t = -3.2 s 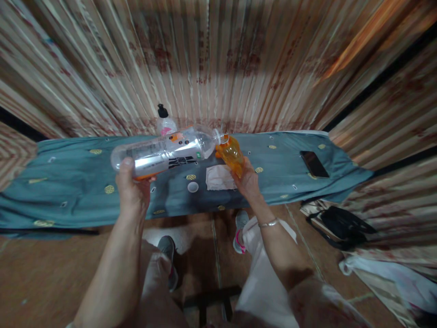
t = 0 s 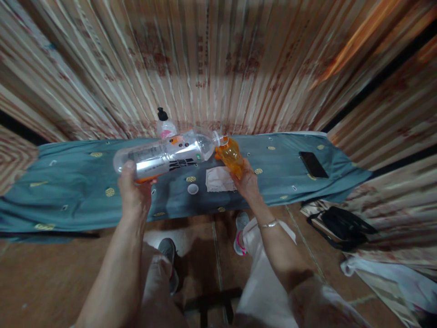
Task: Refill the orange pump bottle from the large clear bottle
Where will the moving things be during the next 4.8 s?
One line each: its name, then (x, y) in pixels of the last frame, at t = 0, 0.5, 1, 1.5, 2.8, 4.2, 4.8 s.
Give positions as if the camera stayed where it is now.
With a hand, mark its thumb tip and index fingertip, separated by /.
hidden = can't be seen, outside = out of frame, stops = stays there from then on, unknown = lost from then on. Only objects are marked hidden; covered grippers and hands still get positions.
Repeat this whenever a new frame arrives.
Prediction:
large clear bottle: (167, 156) (171, 155) (175, 155) (180, 158) (179, 155) (172, 156) (170, 155)
left hand: (130, 160)/(142, 164) (137, 159)/(143, 155) (143, 158)/(149, 156) (152, 159)/(159, 157) (146, 158)/(154, 157) (139, 159)/(141, 154) (138, 158)/(142, 155)

